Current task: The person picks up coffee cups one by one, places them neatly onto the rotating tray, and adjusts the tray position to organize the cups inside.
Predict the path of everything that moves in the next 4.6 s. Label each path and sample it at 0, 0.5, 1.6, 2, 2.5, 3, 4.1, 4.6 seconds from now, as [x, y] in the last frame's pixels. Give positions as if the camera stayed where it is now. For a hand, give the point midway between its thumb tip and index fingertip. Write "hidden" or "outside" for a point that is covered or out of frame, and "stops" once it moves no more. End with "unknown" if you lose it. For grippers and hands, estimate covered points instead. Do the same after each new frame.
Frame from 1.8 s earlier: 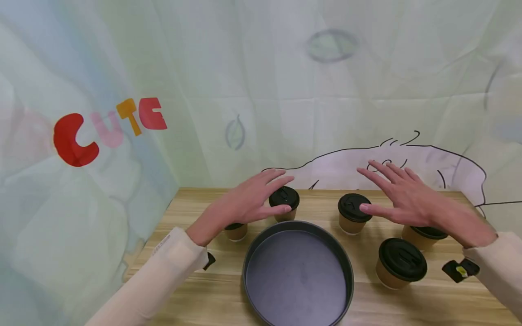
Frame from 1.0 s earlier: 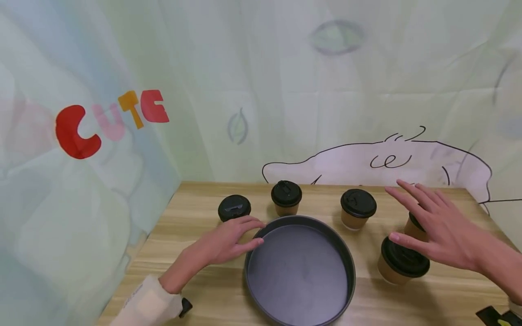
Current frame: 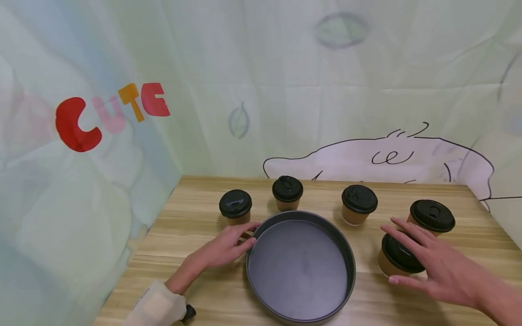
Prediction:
brown coffee cup with black lid: [400, 255] [400, 254] [384, 232] [348, 229] [312, 242] [282, 262] [265, 271] [267, 269]
right hand: [372, 250] [371, 252] [357, 231] [322, 231] [288, 245] [260, 266] [243, 277] [247, 269]

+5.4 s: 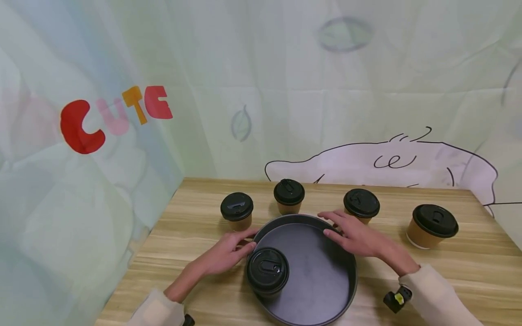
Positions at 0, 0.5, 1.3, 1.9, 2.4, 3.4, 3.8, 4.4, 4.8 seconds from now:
brown coffee cup with black lid: [268, 273] [268, 273] [264, 265] [263, 257] stops
right hand: [309, 222] [313, 221] [321, 228] [328, 236] [352, 229] [436, 206] [427, 208] [418, 210] [416, 211]

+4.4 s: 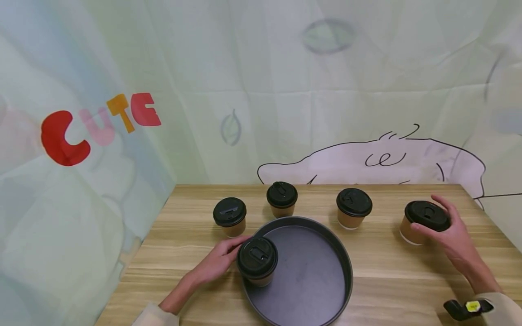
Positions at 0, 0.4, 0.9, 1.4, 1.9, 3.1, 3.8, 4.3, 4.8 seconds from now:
brown coffee cup with black lid: [423, 222] [422, 221] [423, 222] [420, 225] [414, 226] [335, 255] [308, 274] [296, 283] [292, 288]
right hand: [410, 207] [408, 208] [408, 209] [404, 212] [397, 215] [318, 248] [290, 267] [278, 279] [274, 284]

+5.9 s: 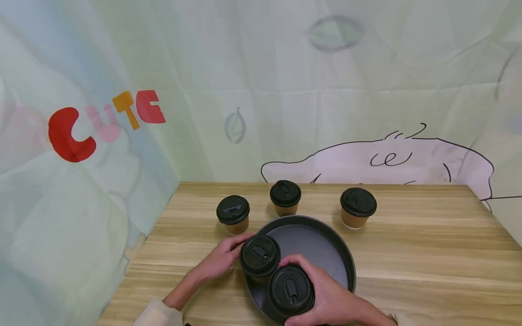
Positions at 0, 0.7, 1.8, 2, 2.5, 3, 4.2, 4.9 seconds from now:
brown coffee cup with black lid: [260, 259] [260, 259] [260, 259] [260, 259] [260, 259] [260, 258] [262, 248] [263, 244]
brown coffee cup with black lid: [291, 291] [290, 292] [290, 294] [290, 294] [290, 294] [289, 293] [278, 288] [273, 284]
right hand: [273, 286] [272, 287] [310, 232] [317, 227] [317, 224] [317, 225] [325, 233] [329, 240]

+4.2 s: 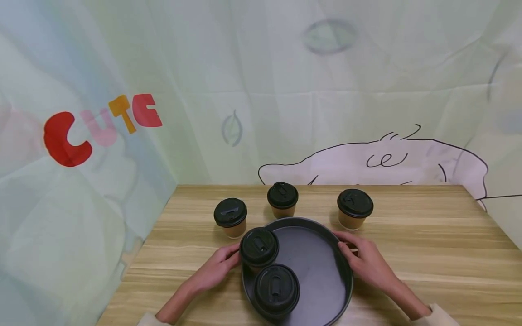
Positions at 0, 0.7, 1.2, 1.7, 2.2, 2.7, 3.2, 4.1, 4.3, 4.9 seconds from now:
brown coffee cup with black lid: [259, 251] [261, 246] [264, 242] [267, 238] [270, 236] stops
brown coffee cup with black lid: [277, 291] [271, 287] [268, 283] [265, 278] [263, 274] stops
right hand: [323, 235] [326, 241] [329, 248] [332, 256] [334, 263] [335, 269] [337, 259] [365, 200] [359, 196] [345, 195]

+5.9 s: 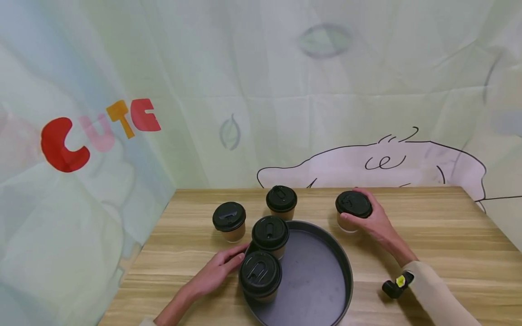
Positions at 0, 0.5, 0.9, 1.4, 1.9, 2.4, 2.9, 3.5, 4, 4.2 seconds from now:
brown coffee cup with black lid: [352, 211] [354, 212] [356, 211] [346, 214] [329, 239] [315, 272] [307, 290] [302, 296] stops
right hand: [336, 201] [337, 202] [339, 201] [329, 207] [312, 233] [298, 266] [290, 285] [285, 293] stops

